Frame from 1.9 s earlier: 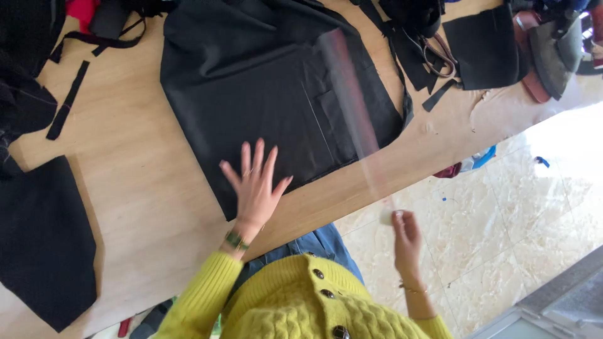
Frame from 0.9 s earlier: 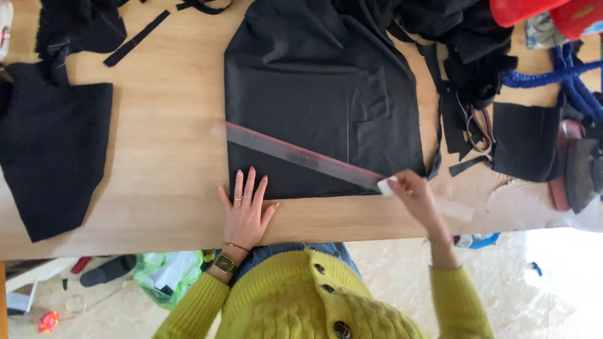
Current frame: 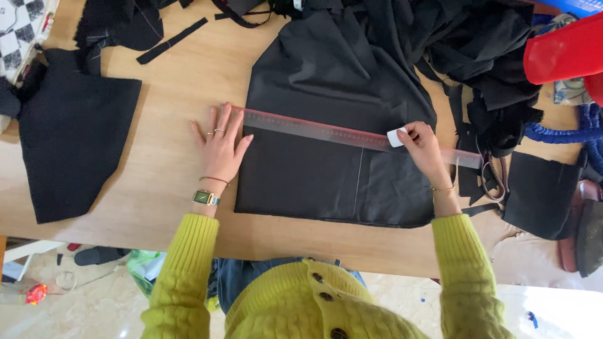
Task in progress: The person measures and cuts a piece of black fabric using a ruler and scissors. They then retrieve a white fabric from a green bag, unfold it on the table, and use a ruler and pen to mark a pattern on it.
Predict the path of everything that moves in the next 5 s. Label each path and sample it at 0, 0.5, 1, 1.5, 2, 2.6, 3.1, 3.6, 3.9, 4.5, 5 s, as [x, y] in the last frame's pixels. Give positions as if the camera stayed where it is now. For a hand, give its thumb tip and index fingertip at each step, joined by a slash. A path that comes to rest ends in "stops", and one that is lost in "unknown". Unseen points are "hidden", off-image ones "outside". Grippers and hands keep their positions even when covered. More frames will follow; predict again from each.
clear ruler with red edge: [351, 137] [344, 129] [336, 132] [332, 135] [339, 136] [372, 147] [505, 145] [554, 187] [543, 199] stops
white tailor's chalk: [397, 137] [407, 126] [352, 120] [251, 111] [410, 137] [392, 166] [471, 199] [526, 200] [512, 203] stops
large tailor's scissors: [492, 171] [492, 171] [492, 171] [492, 171] [492, 171] [492, 171] [492, 171] [492, 171] [489, 166] [490, 173] [440, 295]
left hand: [252, 137]/[242, 111] [250, 137]/[242, 114] [250, 137]/[240, 114] [303, 161]/[289, 134] [302, 148]/[293, 128] [315, 148]/[306, 140] [340, 198]/[346, 170] [333, 223]/[339, 199] [332, 222]/[337, 199] [332, 227]/[337, 204] [330, 243]/[342, 223]
right hand: [397, 131]/[402, 134] [413, 120]/[413, 124] [357, 117]/[360, 116] [248, 112]/[252, 109] [408, 139]/[414, 136] [395, 166]/[400, 161] [479, 197]/[478, 199] [535, 196]/[542, 200] [490, 182]/[508, 165] [480, 192]/[512, 180] outside/[428, 281]

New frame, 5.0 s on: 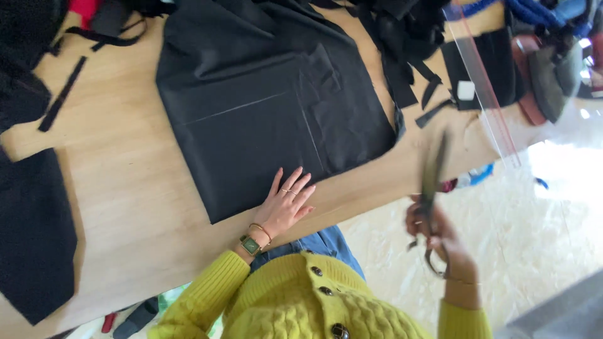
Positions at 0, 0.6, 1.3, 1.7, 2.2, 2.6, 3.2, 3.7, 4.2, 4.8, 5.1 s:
large tailor's scissors: [429, 202] [352, 228] [345, 214] [335, 188] [330, 170] [327, 162] [331, 161] [352, 134] [329, 105] [332, 103] [326, 101]
left hand: [315, 208]/[316, 185] [322, 210]/[323, 182] [320, 210]/[317, 178] [319, 210]/[318, 179] [319, 210]/[319, 179] [319, 209]/[317, 180] [315, 209]/[313, 181] [303, 219]/[297, 206] [316, 205]/[305, 177] stops
right hand: [426, 250]/[414, 197] [361, 243]/[348, 225] [346, 218]/[338, 204] [336, 191]/[326, 187] [326, 170]/[321, 183] [322, 161]/[321, 174] [330, 155]/[322, 172] [358, 137]/[349, 133] [339, 106]/[321, 103] [338, 105]/[325, 105] [330, 100]/[323, 110]

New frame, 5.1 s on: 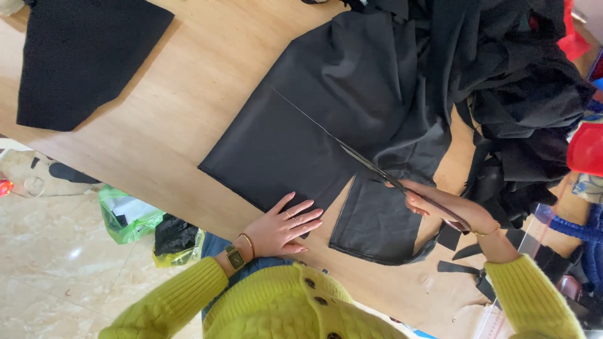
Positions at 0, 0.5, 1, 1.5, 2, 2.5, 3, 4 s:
large tailor's scissors: [398, 186] [370, 164] [357, 155] [340, 142] [323, 130] [324, 133] [446, 229] [438, 256]
rectangular black fabric piece: hidden hidden hidden hidden hidden [277, 157] [277, 157] [256, 142]
left hand: [309, 249]/[324, 222] [308, 249]/[322, 222] [307, 249]/[321, 222] [307, 250]/[321, 222] [306, 249]/[319, 222] [306, 251]/[320, 223] [309, 249]/[325, 223] [227, 186]/[218, 151]
right hand: [405, 193]/[388, 189] [374, 170]/[367, 180] [354, 159]/[351, 168] [330, 144]/[343, 159] [318, 134]/[332, 146] [317, 139]/[329, 150] [427, 235]/[438, 237] [418, 259]/[446, 252]

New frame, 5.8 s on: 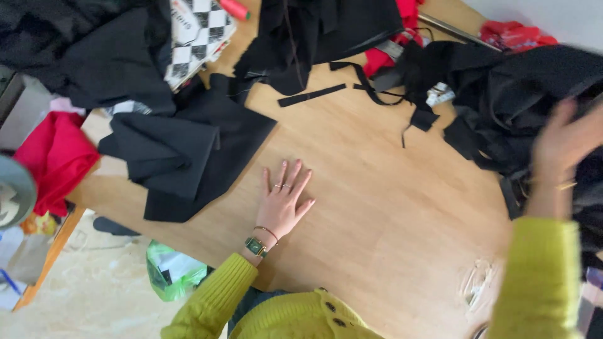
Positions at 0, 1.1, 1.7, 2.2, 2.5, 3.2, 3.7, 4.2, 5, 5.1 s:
clear ruler with red edge: [590, 331] [590, 331] [590, 331] [590, 331] [587, 324] [509, 272] [516, 213] [486, 209] stops
large black fabric: [528, 108] [527, 144] stops
left hand: [315, 201]/[311, 169] [329, 212]/[328, 182] [346, 269]/[355, 238] [403, 292]/[409, 260] [456, 314]/[467, 285] [465, 314]/[482, 290] [376, 313]/[372, 292] [360, 328]/[348, 297] [185, 303]/[190, 299] [176, 297]/[182, 293]
right hand: [570, 102]/outside [415, 262]/[428, 247] [420, 250]/[435, 239] outside outside outside [518, 239]/[539, 228] [372, 283]/[374, 264] [248, 316]/[229, 298] [245, 313]/[229, 292]

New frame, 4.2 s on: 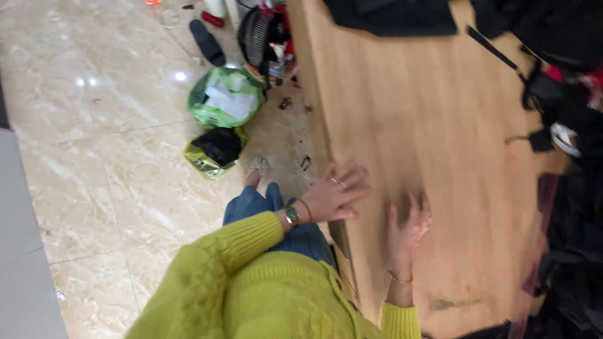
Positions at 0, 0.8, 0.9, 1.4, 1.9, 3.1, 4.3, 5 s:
green plastic bag: [226, 97] [226, 97] [226, 97] [226, 97] [220, 88] [156, 78] [235, 84] [235, 84]
white fabric: [229, 96] [229, 96] [229, 96] [229, 96] [229, 96] [245, 176] [423, 220] [395, 203]
left hand: [360, 216]/[373, 188] [208, 115]/[211, 119] [205, 106]/[208, 112] [210, 87]/[215, 98] [201, 93]/[205, 97] outside/[89, 6] [237, 37]/[236, 22] [428, 174]/[421, 167]
right hand: [391, 205]/[410, 192] [295, 124]/[298, 96] [294, 120]/[299, 96] [311, 125]/[317, 106] [294, 131]/[304, 110] [220, 109]/[204, 95] [446, 268]/[463, 290] [463, 268]/[482, 273]

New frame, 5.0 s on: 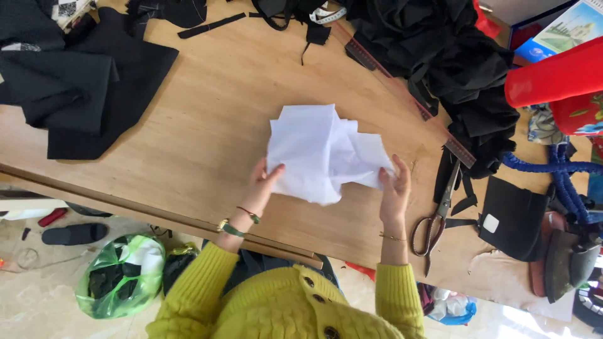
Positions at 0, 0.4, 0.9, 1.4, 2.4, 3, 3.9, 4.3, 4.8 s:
white fabric: [322, 153] [309, 178] [307, 180] [374, 94] [294, 128] [334, 149] [337, 152] [349, 171] [313, 176]
left hand: [286, 161]/[280, 158] [235, 154]/[226, 147] [235, 157]/[240, 143] outside/[233, 3] [206, 118]/[192, 94] [228, 125]/[221, 114] [249, 94]/[233, 67] [265, 92]/[254, 84] [176, 125]/[186, 126]
right hand: [384, 170]/[396, 157] [388, 173]/[395, 166] [354, 177]/[353, 165] [601, 241]/[579, 252] [350, 185]/[364, 169] [294, 161]/[299, 143] [281, 178]/[284, 176] [338, 232]/[346, 227] [428, 200]/[430, 206]

